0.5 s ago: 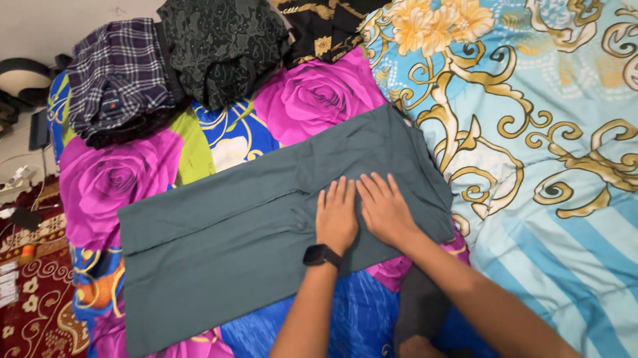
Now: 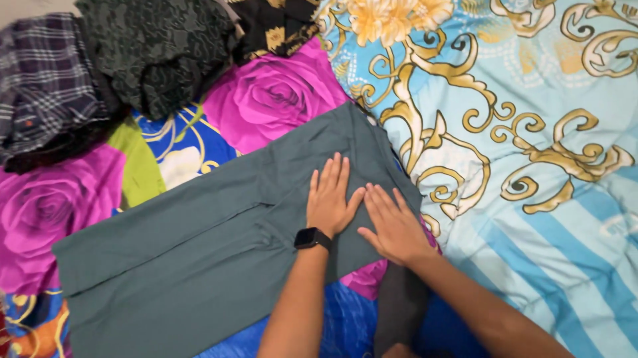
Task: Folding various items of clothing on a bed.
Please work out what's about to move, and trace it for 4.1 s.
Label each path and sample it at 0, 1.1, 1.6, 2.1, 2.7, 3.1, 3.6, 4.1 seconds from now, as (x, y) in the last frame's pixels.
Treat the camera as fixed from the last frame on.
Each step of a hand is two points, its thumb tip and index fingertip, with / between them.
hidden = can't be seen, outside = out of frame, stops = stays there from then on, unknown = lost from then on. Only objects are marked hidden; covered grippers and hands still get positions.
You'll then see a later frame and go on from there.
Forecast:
left hand: (361, 190)/(344, 158) (365, 259)/(351, 228) (347, 303)/(343, 269) (280, 343)/(265, 311) (259, 308)/(225, 276) (276, 292)/(248, 261) (158, 325)/(129, 306) (176, 285)/(158, 266)
right hand: (361, 231)/(367, 192) (397, 259)/(408, 224) (373, 280)/(363, 249) (388, 265)/(400, 231) (360, 250)/(359, 209) (340, 256)/(337, 214) (357, 254)/(351, 217) (371, 239)/(368, 206)

